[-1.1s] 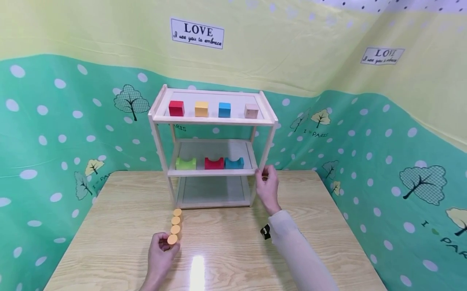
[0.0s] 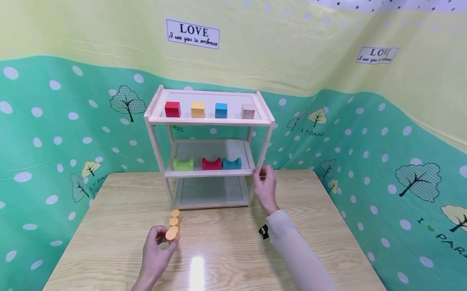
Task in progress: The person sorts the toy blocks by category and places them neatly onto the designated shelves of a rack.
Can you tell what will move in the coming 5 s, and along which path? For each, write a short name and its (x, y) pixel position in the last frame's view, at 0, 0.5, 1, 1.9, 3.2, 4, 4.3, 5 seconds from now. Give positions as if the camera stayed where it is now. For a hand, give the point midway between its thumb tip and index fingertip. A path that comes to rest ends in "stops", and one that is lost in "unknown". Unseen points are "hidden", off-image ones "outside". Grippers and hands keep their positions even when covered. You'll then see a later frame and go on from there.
orange wooden cylinder: (171, 237) (179, 228) (194, 220) (212, 206) (232, 193) (235, 192) stops
left hand: (169, 238) (176, 230) (191, 222) (210, 208) (230, 195) (233, 192) stops

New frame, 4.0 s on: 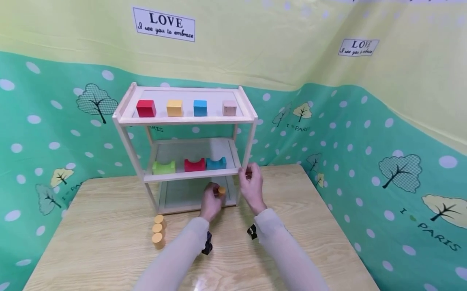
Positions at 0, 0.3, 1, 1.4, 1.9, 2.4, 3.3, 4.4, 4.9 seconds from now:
left hand: (220, 193) (218, 192) (220, 192) (221, 191) (221, 192) (218, 192) (213, 200) (205, 214) (202, 220)

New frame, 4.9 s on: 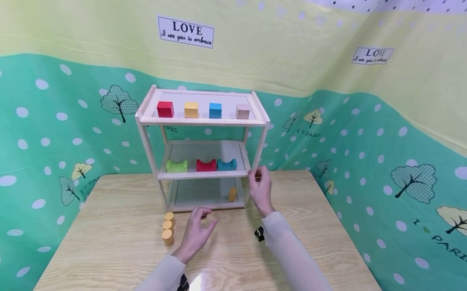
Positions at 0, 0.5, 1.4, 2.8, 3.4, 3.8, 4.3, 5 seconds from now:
left hand: (211, 219) (204, 223) (182, 230) (164, 236) (163, 237) stops

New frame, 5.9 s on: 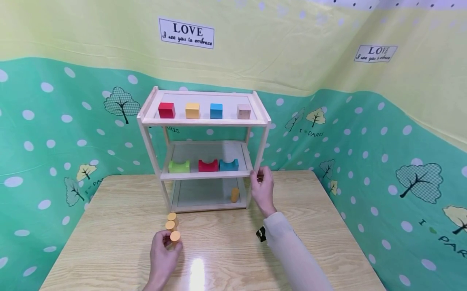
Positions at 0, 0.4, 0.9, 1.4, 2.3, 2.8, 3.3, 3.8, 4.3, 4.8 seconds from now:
orange wooden cylinder: (175, 238) (180, 237) (187, 234) (193, 230) (206, 215) (210, 208) (213, 204) (215, 201) (219, 198) (220, 196)
left hand: (171, 241) (177, 240) (184, 238) (191, 233) (203, 218) (207, 210) (210, 205) (213, 202) (216, 199) (217, 196)

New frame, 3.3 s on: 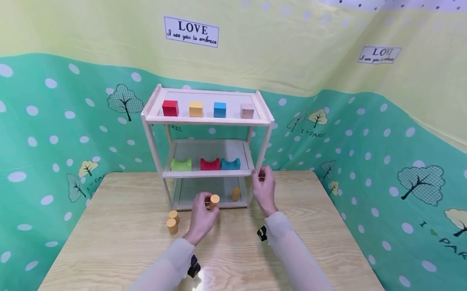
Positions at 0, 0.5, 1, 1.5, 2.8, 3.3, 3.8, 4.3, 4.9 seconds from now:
orange wooden cylinder: (215, 202) (216, 199) (220, 196) stops
left hand: (211, 204) (214, 201) (218, 198) (218, 195) (218, 196) (218, 197) (218, 198) (216, 205) (215, 211)

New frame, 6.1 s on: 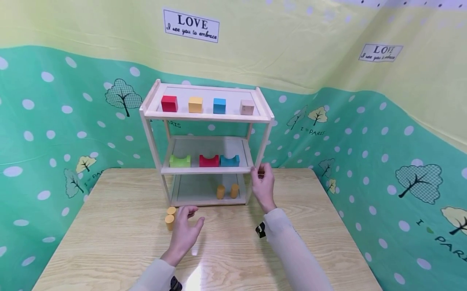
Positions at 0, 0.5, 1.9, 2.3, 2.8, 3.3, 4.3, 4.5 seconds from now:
left hand: (197, 217) (189, 216) (168, 218) (165, 220) stops

